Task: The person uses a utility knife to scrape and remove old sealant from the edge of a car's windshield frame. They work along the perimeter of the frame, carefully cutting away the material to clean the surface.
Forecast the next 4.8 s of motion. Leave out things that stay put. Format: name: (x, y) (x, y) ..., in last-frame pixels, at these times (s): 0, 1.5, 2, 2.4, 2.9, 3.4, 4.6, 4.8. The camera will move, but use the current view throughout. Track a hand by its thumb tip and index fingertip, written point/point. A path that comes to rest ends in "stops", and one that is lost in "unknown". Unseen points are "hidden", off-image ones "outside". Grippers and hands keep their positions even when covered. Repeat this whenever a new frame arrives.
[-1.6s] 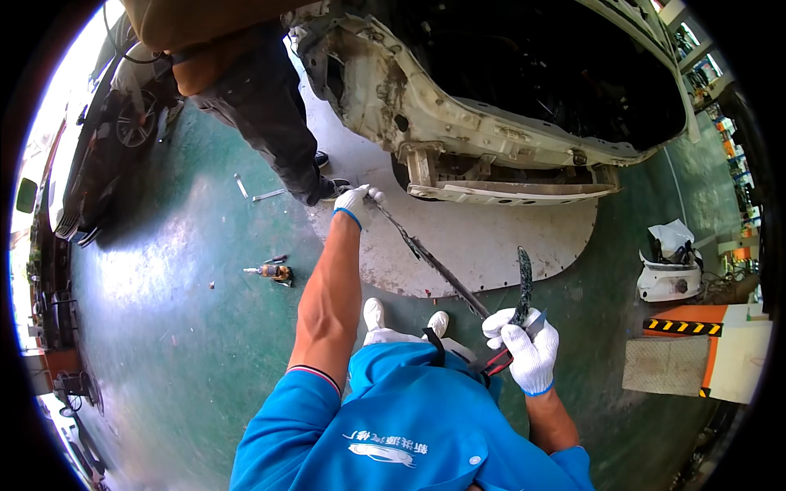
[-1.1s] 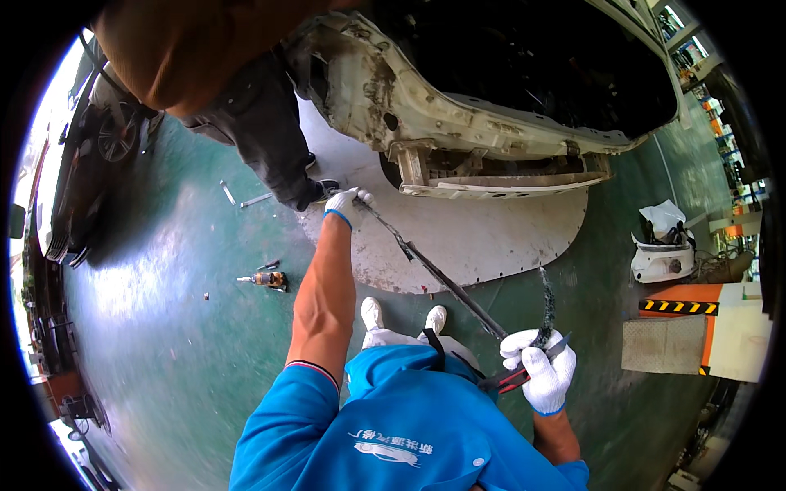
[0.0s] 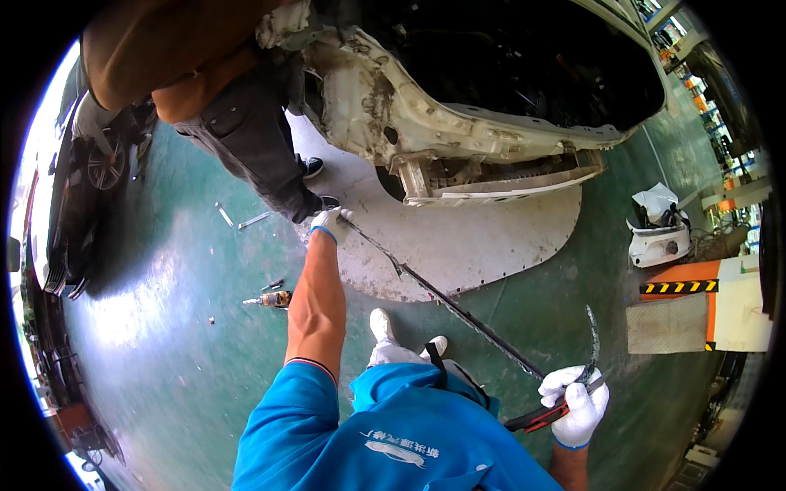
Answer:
red and black utility knife: (545, 416) (517, 373) (547, 234) (577, 92) (528, 39) outside outside outside
black rubber sealant strip: (457, 309) (428, 166) (478, 124) (534, 86) (489, 45) (476, 15) outside outside
left hand: (337, 205)/(338, 207) (438, 201)/(441, 193) (491, 152)/(490, 152) (519, 120)/(514, 111) (478, 80)/(473, 72) (473, 41)/(466, 45) outside outside
right hand: (576, 385)/(565, 377) (514, 344)/(516, 349) (533, 205)/(527, 206) (557, 65)/(544, 65) (506, 18)/(491, 18) outside outside outside

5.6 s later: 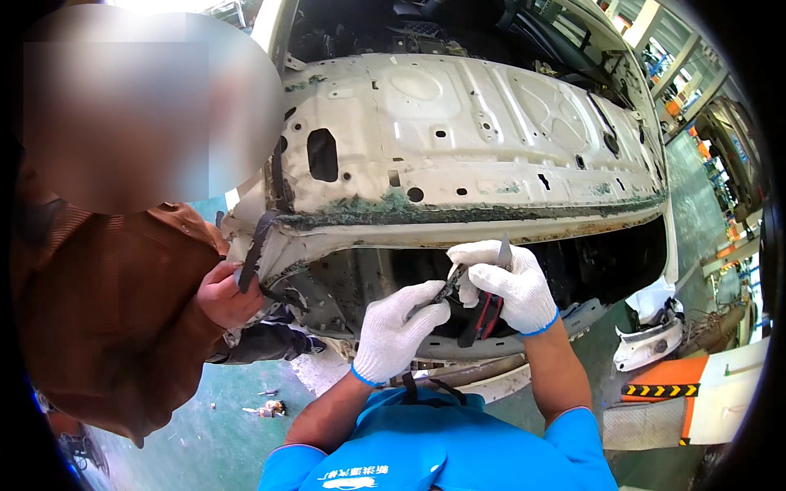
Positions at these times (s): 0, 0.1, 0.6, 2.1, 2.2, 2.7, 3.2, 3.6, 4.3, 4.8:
red and black utility knife: (489, 309) (488, 310) (517, 288) (622, 284) (619, 287) (566, 323) (570, 325) (592, 339) hidden hidden
black rubber sealant strip: (450, 284) (450, 285) (476, 297) (530, 314) (531, 313) (519, 306) (501, 297) (479, 298) (443, 306) (435, 293)
left hand: (443, 313)/(440, 288) (444, 314)/(442, 289) (441, 352)/(445, 315) (417, 381)/(438, 326) (423, 376)/(441, 321) (456, 307)/(457, 284) (417, 288)/(421, 267) (370, 278)/(384, 268) (413, 264)/(429, 270) (449, 313)/(442, 304)
right hand: (474, 271)/(454, 256) (475, 273)/(454, 256) (520, 241)/(498, 237) (653, 246)/(644, 234) (648, 249)/(639, 238) (587, 285)/(577, 283) (594, 286)/(585, 283) (621, 301)/(611, 293) (466, 344)/(457, 326) (459, 329)/(458, 320)

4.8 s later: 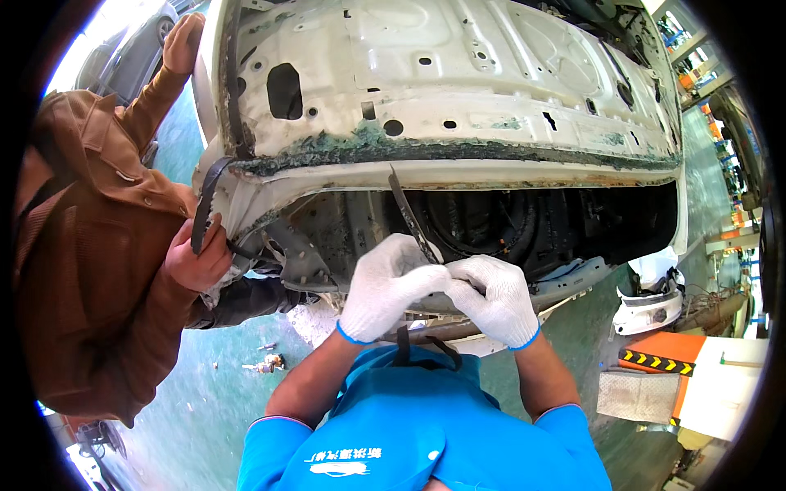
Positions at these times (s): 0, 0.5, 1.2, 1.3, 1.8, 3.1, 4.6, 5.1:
black rubber sealant strip: (422, 242) (428, 246) (451, 267) (442, 268) (427, 299) (416, 309) (415, 285) (466, 247)
left hand: (437, 267)/(430, 254) (445, 273)/(438, 275) (348, 332)/(345, 326) (333, 348)/(322, 341) (411, 295)/(407, 300) (411, 293)/(405, 300) (424, 288)/(429, 286) (449, 272)/(444, 247)
right hand: (449, 285)/(448, 274) (444, 297)/(440, 285) (465, 297)/(465, 292) (459, 302)/(462, 298) (438, 316)/(444, 305) (441, 331)/(447, 322) (440, 322)/(445, 310) (455, 271)/(453, 270)

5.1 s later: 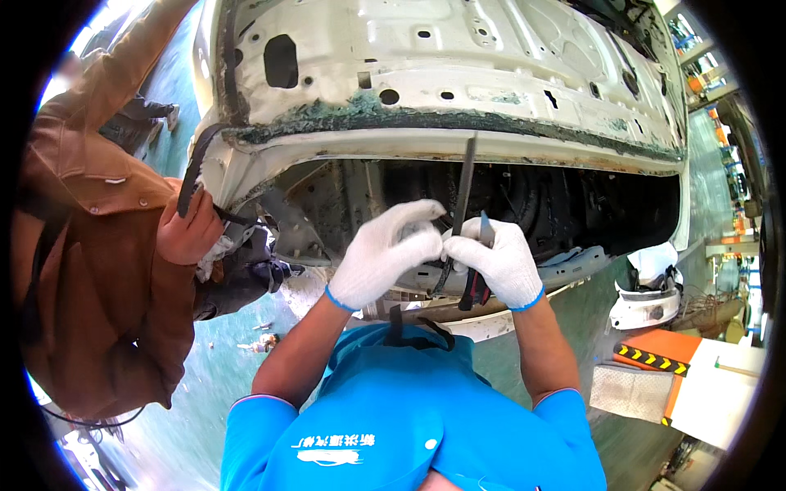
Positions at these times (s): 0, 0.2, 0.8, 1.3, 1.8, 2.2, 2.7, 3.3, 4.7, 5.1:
red and black utility knife: (478, 276) (476, 276) (478, 284) (480, 291) (473, 282) (483, 275) (486, 275) (479, 283) (474, 250) (467, 284)
black rubber sealant strip: (459, 221) (469, 217) (475, 223) (473, 237) (482, 226) (488, 229) (489, 228) (489, 221) (468, 217) (469, 216)
left hand: (440, 245)/(437, 221) (454, 286)/(442, 258) (452, 286)/(439, 275) (448, 295)/(440, 297) (439, 264)/(444, 254) (393, 260)/(395, 254) (309, 327)/(299, 329) (396, 288)/(391, 264) (431, 278)/(431, 278) (422, 266)/(423, 258)
right hand: (448, 245)/(446, 245) (458, 231)/(453, 230) (455, 248)/(450, 245) (458, 258)/(447, 255) (461, 241)/(454, 237) (487, 224)/(477, 220) (490, 221)/(477, 221) (472, 232)/(462, 230) (438, 256)/(440, 251) (440, 246)/(440, 241)

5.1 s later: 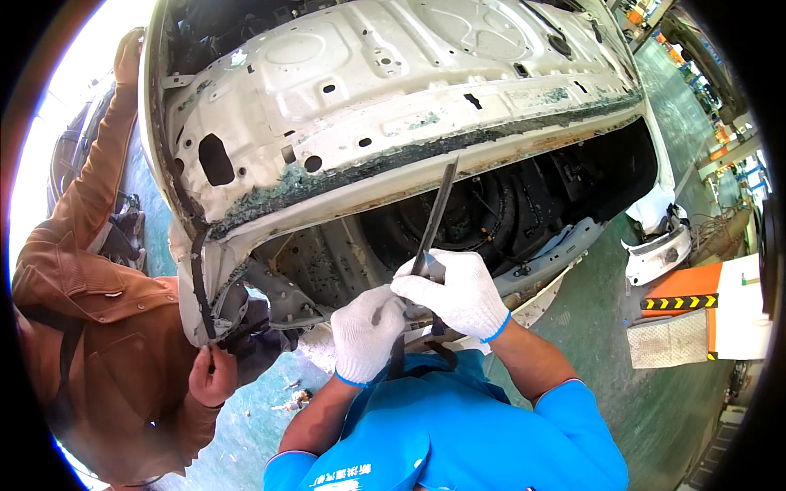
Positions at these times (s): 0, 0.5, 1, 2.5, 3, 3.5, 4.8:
red and black utility knife: (437, 313) (463, 292) (450, 294) (446, 306) (473, 287) (457, 292) (444, 278)
black rubber sealant strip: (425, 247) (459, 231) (445, 232) (439, 242) (477, 226) (454, 226) (427, 252)
left hand: (394, 305)/(396, 297) (333, 358)/(333, 347) (357, 344)/(347, 329) (416, 298)/(421, 295) (362, 333)/(360, 324) (355, 344)/(348, 332) (424, 325)/(424, 314)
right hand: (400, 286)/(402, 279) (436, 248)/(432, 249) (422, 249)/(418, 248) (417, 269)/(414, 260) (460, 230)/(455, 221) (432, 239)/(427, 230) (406, 301)/(406, 293)

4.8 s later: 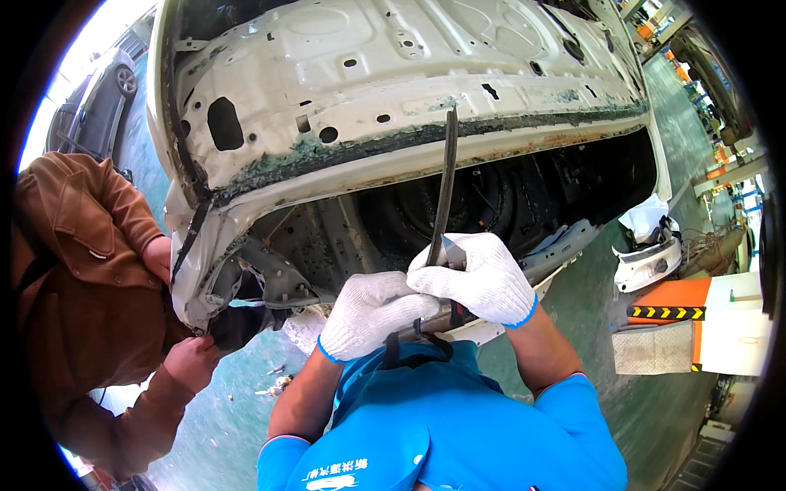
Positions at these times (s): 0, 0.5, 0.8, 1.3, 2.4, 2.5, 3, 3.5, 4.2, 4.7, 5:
red and black utility knife: (456, 259) (453, 298) (450, 294) (479, 275) (461, 303) (460, 302) (454, 295) (467, 288) (455, 303) (455, 296) (450, 290)
black rubber sealant strip: (438, 233) (437, 229) (440, 227) (482, 211) (465, 224) (462, 224) (467, 219) (477, 216) (458, 226) (459, 223) (462, 217)
left hand: (431, 307)/(430, 297) (420, 298)/(419, 290) (408, 288)/(413, 278) (337, 338)/(338, 332) (428, 296)/(428, 291) (426, 295)/(426, 291) (399, 276)/(407, 262) (365, 323)/(351, 295) (426, 315)/(418, 302) (425, 305)/(422, 294) (416, 295)/(416, 287)
right hand: (417, 280)/(415, 273) (410, 271)/(418, 264) (415, 262)/(415, 259) (455, 224)/(451, 223) (426, 271)/(421, 262) (426, 269)/(422, 262) (429, 248)/(426, 243) (441, 240)/(438, 235) (424, 266)/(419, 261) (426, 258)/(420, 252) (425, 250)/(420, 243)

